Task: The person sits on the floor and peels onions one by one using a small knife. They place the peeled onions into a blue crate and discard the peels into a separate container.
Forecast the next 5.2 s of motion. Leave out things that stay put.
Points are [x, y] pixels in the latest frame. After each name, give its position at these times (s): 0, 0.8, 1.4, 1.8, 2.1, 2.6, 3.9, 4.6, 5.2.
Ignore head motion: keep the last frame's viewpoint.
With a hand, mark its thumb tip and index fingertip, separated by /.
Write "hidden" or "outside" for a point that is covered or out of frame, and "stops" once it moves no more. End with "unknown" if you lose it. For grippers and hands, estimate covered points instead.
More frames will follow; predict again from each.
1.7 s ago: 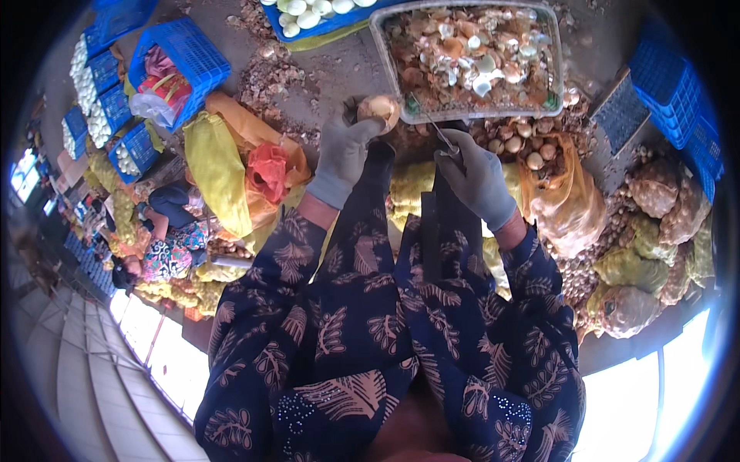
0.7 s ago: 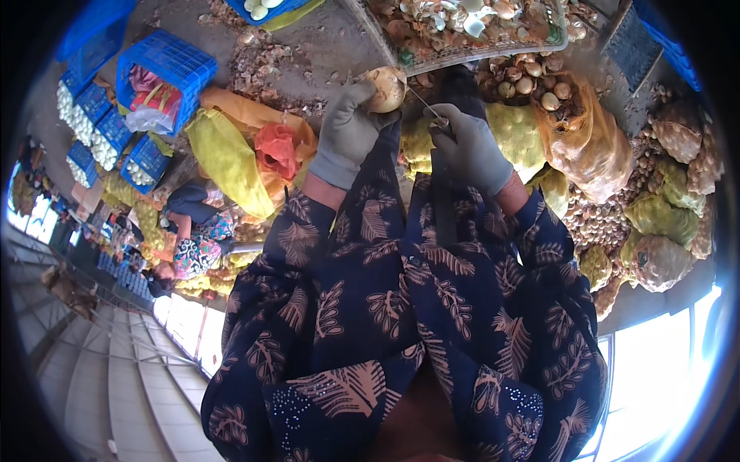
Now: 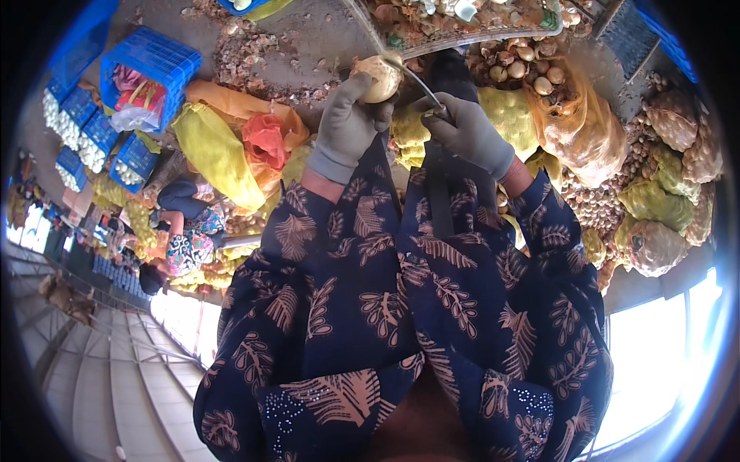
small onion: [377, 79] [407, 90] [391, 81] [399, 88] [403, 95] [408, 96] [429, 103] [417, 70] [409, 58]
small curved knife: [423, 88] [448, 76] [476, 11] [390, 55] [472, 28] [435, 62] [442, 102] [453, 92] [448, 85]
left hand: [358, 79]/[382, 76] [400, 96]/[409, 74] [361, 70]/[388, 67] [372, 78]/[397, 73] [376, 88]/[406, 78] [393, 96]/[402, 78] [398, 84]/[430, 83] [410, 81]/[413, 51] [403, 68]/[398, 46]
right hand: [426, 122]/[419, 111] [431, 93]/[433, 72] [462, 19]/outside [412, 83]/[404, 53] [458, 50]/[459, 39] [425, 95]/[426, 74] [456, 112]/[456, 84] [453, 114]/[453, 89] [459, 113]/[466, 82]

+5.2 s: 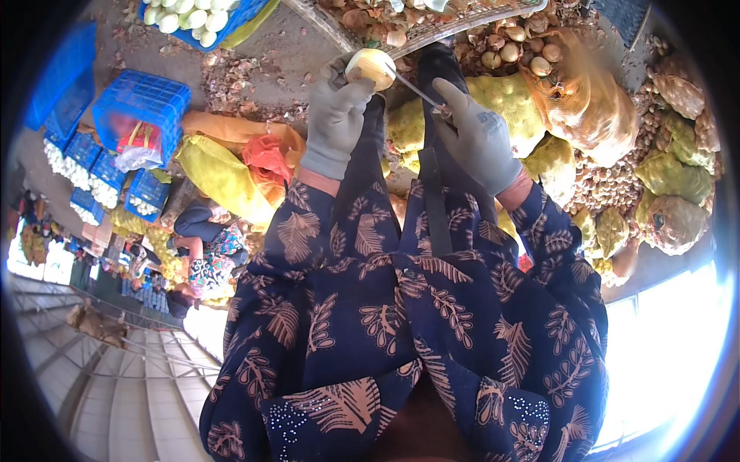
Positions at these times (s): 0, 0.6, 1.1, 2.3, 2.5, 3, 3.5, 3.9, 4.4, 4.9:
small onion: [371, 70] [378, 77] [396, 82] [396, 87] [397, 90] [387, 97] [368, 75] [363, 73] [368, 75] [401, 88]
small curved knife: [420, 92] [426, 77] [450, 45] [439, 51] [447, 43] [445, 19] [410, 94] [405, 92] [410, 78] [444, 46]
left hand: [364, 83]/[359, 58] [384, 87]/[363, 67] [396, 99]/[387, 65] [407, 101]/[388, 67] [408, 104]/[392, 69] [386, 103]/[380, 72] [372, 82]/[355, 65] [373, 79]/[350, 64] [385, 82]/[354, 60] [403, 109]/[397, 66]
right hand: [438, 120]/[439, 85] [429, 108]/[434, 88] [419, 79]/[422, 75] [418, 76]/[423, 73] [419, 78]/[424, 74] [421, 62]/[423, 60] [424, 116]/[422, 79] [425, 112]/[426, 81] [417, 104]/[418, 83] [421, 79]/[428, 52]

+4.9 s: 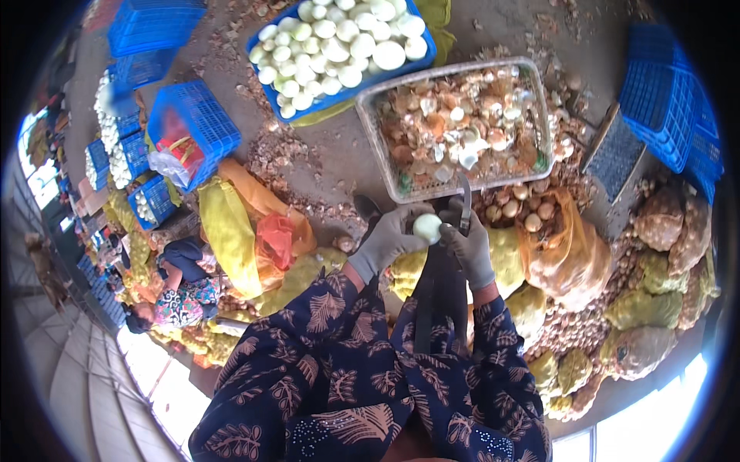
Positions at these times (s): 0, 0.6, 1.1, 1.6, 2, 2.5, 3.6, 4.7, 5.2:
small onion: [427, 228] [334, 143] [324, 44] [350, 13] hidden hidden hidden hidden hidden
small curved knife: [466, 202] [460, 238] [464, 232] [442, 236] [437, 217] [460, 225] [432, 245] [437, 227] [439, 233]
left hand: [424, 244]/[429, 209] [340, 149]/[325, 137] [339, 50]/[313, 38] [355, 24]/[348, 4] [322, 198]/[315, 185] [363, 306]/[356, 305] [361, 247]/[364, 246] [380, 281]/[382, 280] [355, 238]/[350, 240]
right hand: [443, 224]/[453, 204] [459, 257]/[464, 244] [454, 249]/[462, 237] [426, 253]/[434, 245] [444, 238]/[447, 222] [465, 252]/[469, 242] [426, 267]/[429, 262] [434, 251]/[437, 246] [434, 256]/[436, 252]

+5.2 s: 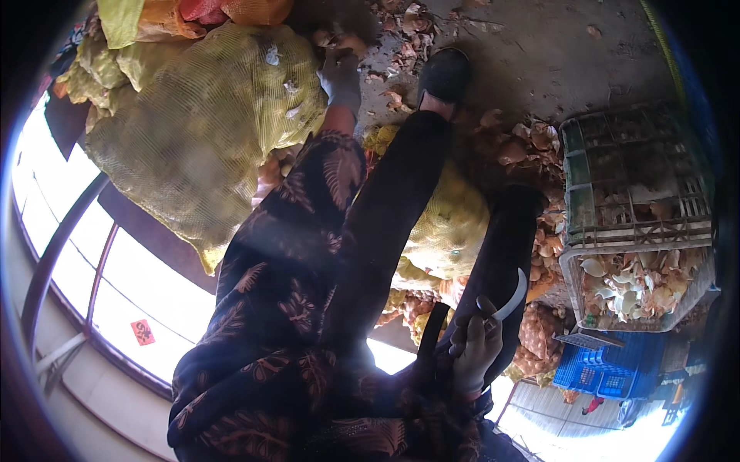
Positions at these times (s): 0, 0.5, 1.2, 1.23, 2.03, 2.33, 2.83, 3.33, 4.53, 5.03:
small curved knife: [512, 301] [509, 300] [587, 398] [584, 408] [568, 452] [565, 451] [616, 453] hidden outside hidden
large brown onion: [349, 47] [394, 14] outside outside hidden hidden hidden outside outside outside
left hand: [352, 56]/[338, 47] [406, 27]/[377, 3] outside/[645, 359] outside/[646, 402] unknown
right hand: [479, 317]/[480, 300] [477, 316]/[480, 298] [542, 419]/[557, 391] [540, 427]/[555, 400] [525, 461]/[538, 440] [525, 460]/[535, 443] outside/[580, 446] unknown

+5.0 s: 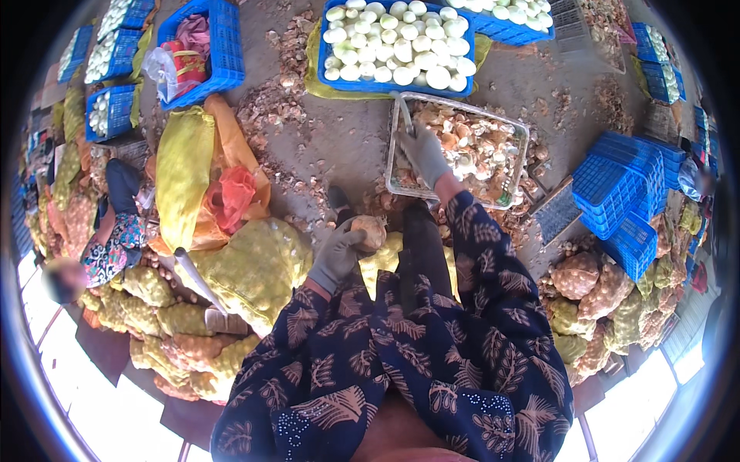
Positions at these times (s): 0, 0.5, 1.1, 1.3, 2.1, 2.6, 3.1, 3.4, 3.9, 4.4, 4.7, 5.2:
small curved knife: [406, 115] [398, 91] [425, 81] [414, 112] [403, 168] [396, 179] [394, 192] [418, 199] [406, 125] [370, 91] [364, 82] [387, 170]
large brown onion: [367, 233] [364, 232] [368, 230] [356, 212] [379, 214] [373, 227] [373, 234] [368, 229] [364, 237] [359, 240] [352, 238] [351, 192]
left hand: [362, 233]/[371, 217] [360, 232]/[369, 217] [363, 230]/[371, 214] [352, 217]/[355, 197] [377, 214]/[384, 199] [363, 219]/[376, 208] [373, 224]/[382, 215] [363, 225]/[370, 210] [357, 238]/[363, 223] [350, 239]/[355, 224] [345, 239]/[348, 222] [352, 200]/[344, 177]
right hand: [397, 133]/[402, 137] [390, 107]/[396, 114] [414, 95]/[416, 108] [407, 132]/[407, 138] [389, 200]/[391, 182] [385, 215]/[383, 198] [389, 224]/[390, 208] [406, 224]/[402, 215] [394, 140]/[397, 146] [362, 107]/[373, 110] [355, 101]/[369, 103] [385, 201]/[387, 185]

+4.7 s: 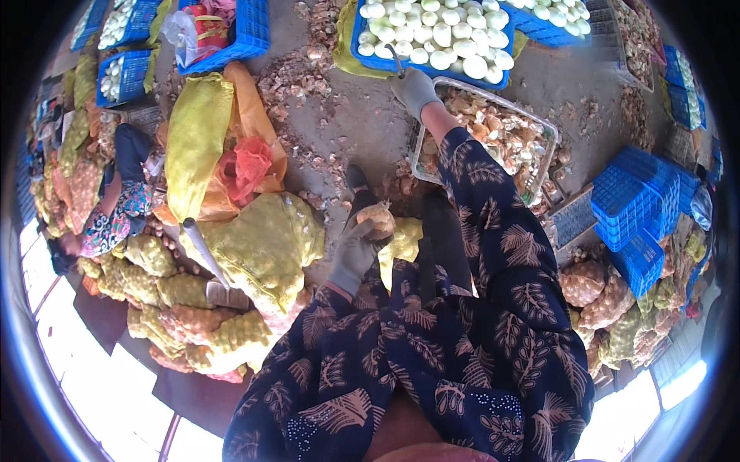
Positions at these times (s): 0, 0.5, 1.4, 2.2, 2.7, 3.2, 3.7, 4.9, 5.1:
small curved knife: [398, 61] [419, 154] [436, 210] [440, 222] [442, 221] [457, 218] [461, 194] [506, 178] [504, 167]
large brown onion: [375, 222] [379, 174] [411, 190] [422, 210] [427, 209] [423, 206] [432, 218] [450, 210] [452, 206]
left hand: [368, 222]/[371, 205] [380, 182]/[372, 158] [418, 206]/[405, 173] [412, 200]/[422, 198] [418, 195]/[432, 203] [415, 195]/[426, 195] [439, 225]/[440, 218] [440, 192]/[459, 193] [437, 190]/[455, 190]
right hand: [387, 80]/[401, 84] [415, 186]/[417, 169] [444, 235]/[449, 209] [444, 243]/[447, 223] [448, 239]/[452, 219] [454, 243]/[444, 237] [450, 222]/[449, 213] [492, 189]/[486, 188] [494, 175]/[503, 169]

